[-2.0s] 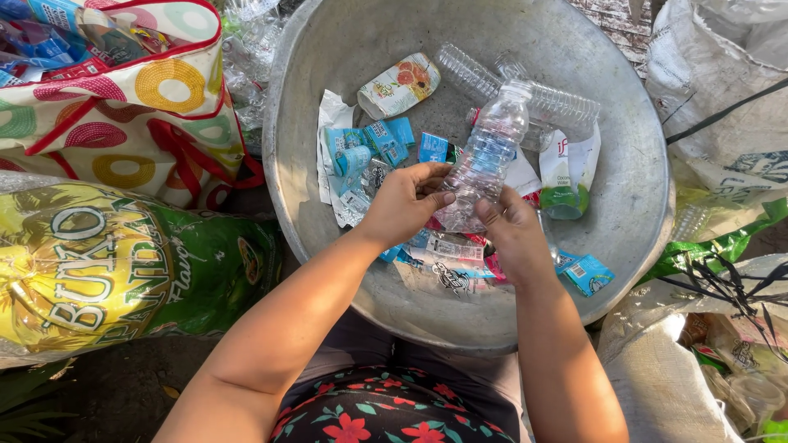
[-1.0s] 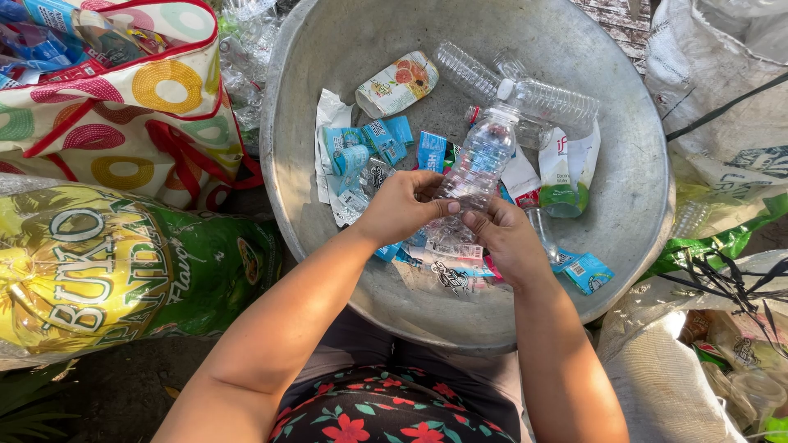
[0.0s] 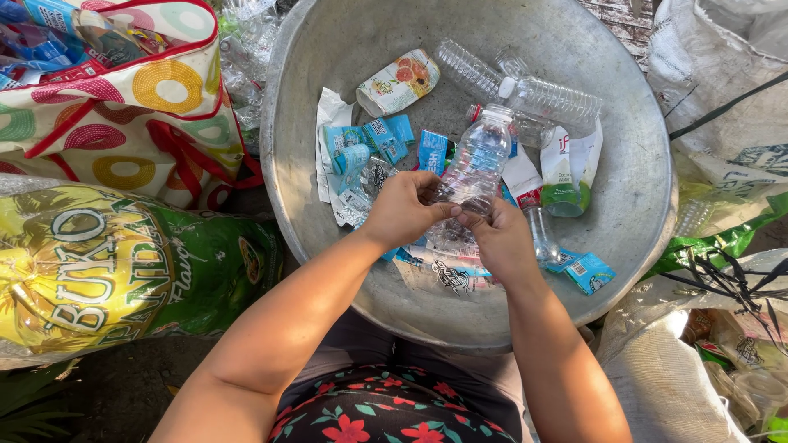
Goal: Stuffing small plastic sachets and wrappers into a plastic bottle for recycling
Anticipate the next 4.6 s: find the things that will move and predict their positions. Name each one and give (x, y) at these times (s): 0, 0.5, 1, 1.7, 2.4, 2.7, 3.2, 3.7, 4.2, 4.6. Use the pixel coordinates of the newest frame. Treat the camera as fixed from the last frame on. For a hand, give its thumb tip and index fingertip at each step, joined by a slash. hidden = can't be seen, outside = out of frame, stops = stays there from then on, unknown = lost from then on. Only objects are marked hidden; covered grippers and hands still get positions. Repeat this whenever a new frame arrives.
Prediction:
clear uncapped plastic bottle: (473, 176) (470, 175) (479, 177) (472, 179) (479, 180) (471, 185) (471, 200) (463, 206) (463, 214) (460, 219)
left hand: (459, 210)/(449, 197) (456, 205)/(453, 193) (455, 209)/(455, 199) (473, 197)/(447, 211) (465, 196)/(456, 213) (453, 184)/(455, 189) (465, 198)/(455, 202) (460, 191)/(455, 190) (460, 189)/(457, 175) (459, 191)/(458, 188)
right hand: (459, 212)/(458, 214) (460, 209)/(460, 212) (463, 213)/(464, 211) (473, 200)/(463, 190) (475, 201)/(462, 212) (475, 193)/(464, 213) (471, 200)/(469, 209) (473, 200)/(465, 195) (470, 198)/(464, 208) (474, 196)/(469, 204)

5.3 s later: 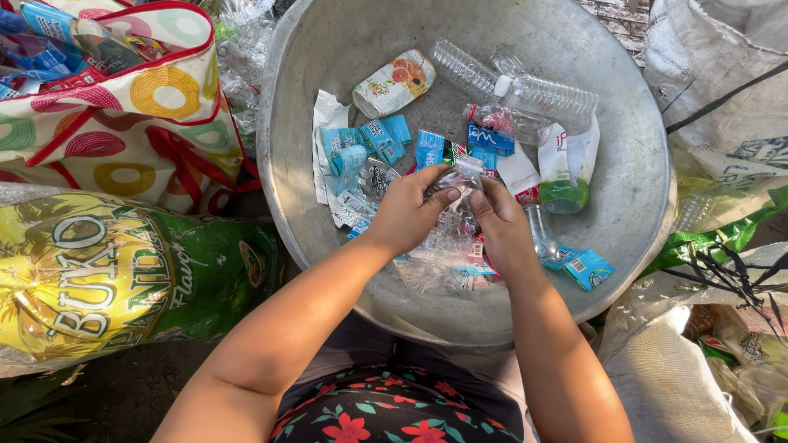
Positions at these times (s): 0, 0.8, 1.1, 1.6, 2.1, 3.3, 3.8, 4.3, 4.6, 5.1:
clear uncapped plastic bottle: (449, 225) (449, 236) (450, 242) (448, 236) (445, 252) (445, 248) (441, 250) (443, 245) (440, 251) (439, 242)
left hand: (462, 194)/(459, 173) (459, 194)/(458, 177) (457, 198)/(450, 193) (456, 207)/(453, 187) (447, 215)/(448, 210) (446, 214)/(436, 206) (448, 212)/(435, 216) (448, 219)/(441, 208) (445, 217)/(441, 210) (440, 214)/(437, 217)
right hand: (475, 193)/(473, 182) (469, 194)/(469, 194) (460, 201)/(463, 214) (462, 199)/(462, 201) (455, 213)/(446, 217) (452, 210)/(468, 223) (445, 213)/(448, 215) (457, 206)/(457, 204) (447, 220)/(446, 214) (463, 206)/(464, 198)

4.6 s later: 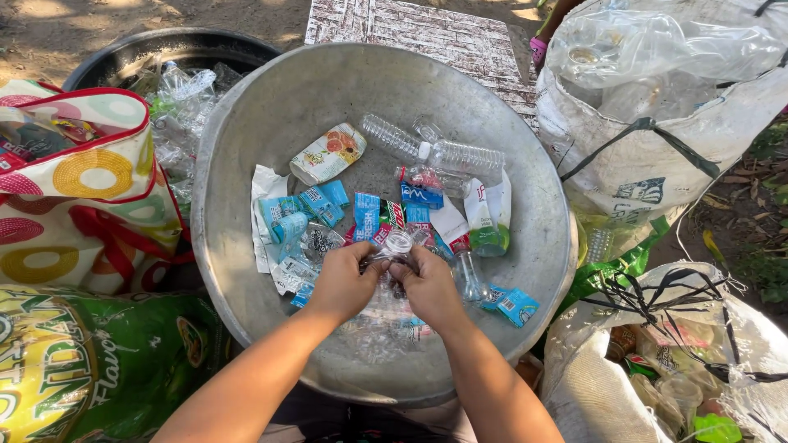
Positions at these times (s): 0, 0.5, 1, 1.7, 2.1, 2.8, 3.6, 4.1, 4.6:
clear uncapped plastic bottle: (388, 297) (386, 288) (389, 292) (386, 284) (394, 281) (397, 274) (397, 270) (398, 260) (405, 249)
left hand: (389, 264)/(385, 258) (385, 262)/(382, 265) (389, 263)/(387, 264) (388, 254)/(383, 266) (396, 258)/(390, 265) (396, 264)/(388, 268) (390, 257)/(391, 252) (385, 258)/(388, 265) (395, 265)/(383, 279)
right hand: (392, 267)/(391, 261) (404, 253)/(405, 245) (394, 263)/(399, 263) (395, 262)/(396, 269) (392, 268)/(394, 268) (408, 252)/(400, 274) (396, 261)/(396, 275) (391, 263)/(391, 279) (410, 250)/(401, 267)

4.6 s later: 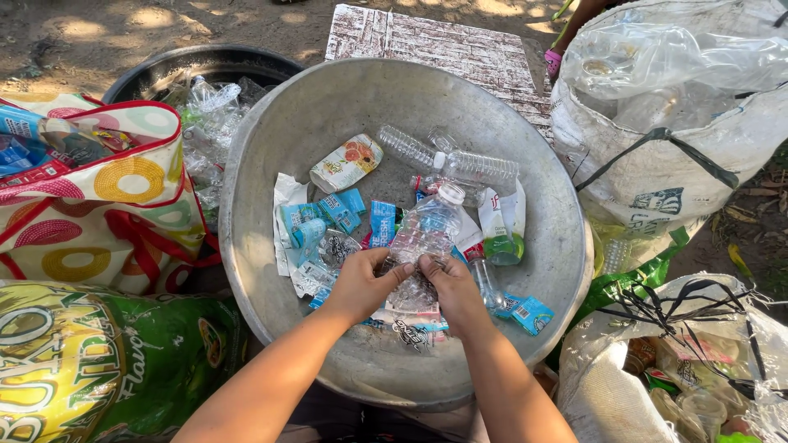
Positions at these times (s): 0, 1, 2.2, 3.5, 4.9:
clear uncapped plastic bottle: (420, 252) (423, 252) (420, 228) (417, 215) (423, 230)
left hand: (410, 268)/(398, 282) (412, 267)/(403, 280) (408, 273)/(400, 288) (400, 253)/(384, 271) (409, 264)/(397, 276)
right hand: (425, 254)/(415, 270) (410, 270)/(412, 270) (410, 269)/(410, 287) (428, 258)/(439, 297) (417, 264)/(422, 285)

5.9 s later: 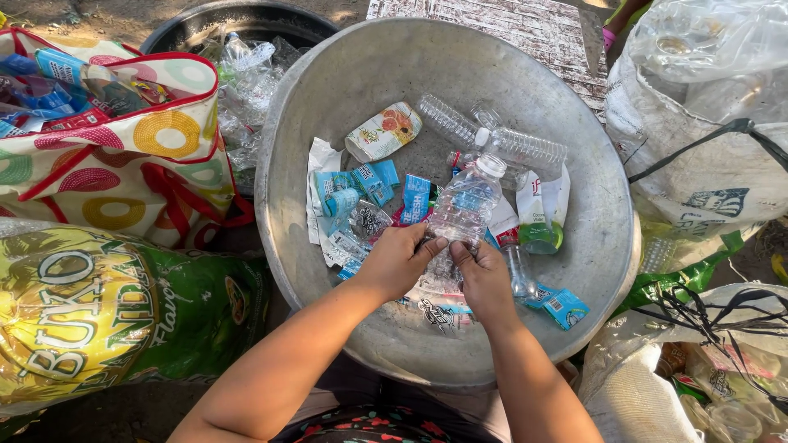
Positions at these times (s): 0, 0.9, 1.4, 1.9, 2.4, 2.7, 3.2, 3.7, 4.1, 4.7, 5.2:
clear uncapped plastic bottle: (461, 220) (449, 227) (451, 234) (447, 247) (444, 248) (443, 249) (444, 263) (434, 273) (436, 282) (428, 288) (429, 281)
left hand: (439, 240)/(431, 255) (436, 233)/(424, 238) (444, 250)/(437, 250) (451, 246)/(442, 254) (439, 241)/(434, 252) (440, 242)/(433, 254) (440, 249)/(440, 258) (440, 240)/(438, 235) (440, 252)/(440, 244) (435, 244)/(437, 234) (441, 245)/(440, 225)
right hand: (456, 241)/(450, 263) (454, 244)/(447, 263) (450, 249)/(449, 258) (458, 241)/(452, 246) (450, 247)/(447, 250) (444, 250)/(445, 250) (448, 246)/(447, 254) (450, 242)/(445, 252) (450, 248)/(447, 251) (448, 249)/(442, 258) (448, 250)/(446, 249)

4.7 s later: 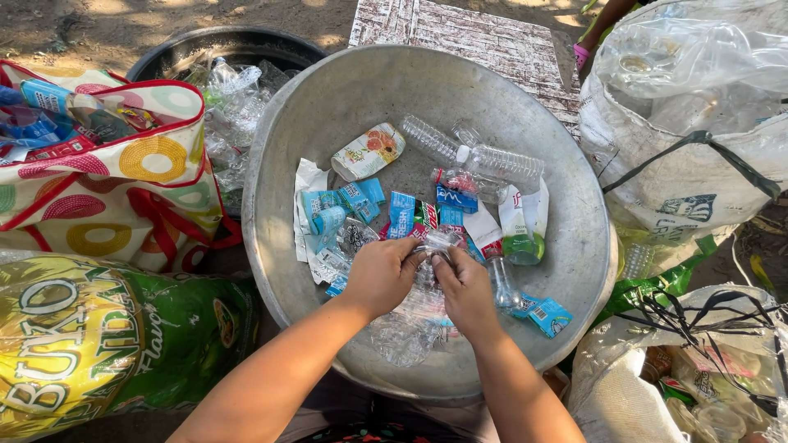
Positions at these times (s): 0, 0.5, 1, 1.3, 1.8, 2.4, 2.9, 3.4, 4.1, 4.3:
clear uncapped plastic bottle: (416, 299) (417, 293) (417, 298) (419, 302) (417, 297) (417, 297) (417, 293) (425, 285) stops
left hand: (422, 255)/(423, 245) (427, 256)/(426, 237) (420, 255)/(415, 248) (424, 258)/(413, 247) (424, 254)/(416, 245) (423, 254)/(408, 257) (422, 257)/(420, 243) (427, 264)/(425, 243) (415, 246)/(410, 255) (414, 251)/(402, 263)
right hand: (434, 260)/(429, 269) (434, 261)/(432, 260) (430, 259)/(429, 272) (438, 258)/(428, 268) (432, 259)/(434, 273) (426, 256)/(430, 280) (431, 262)/(432, 269) (443, 253)/(447, 271) (444, 257)/(442, 274) (446, 264)/(448, 267)

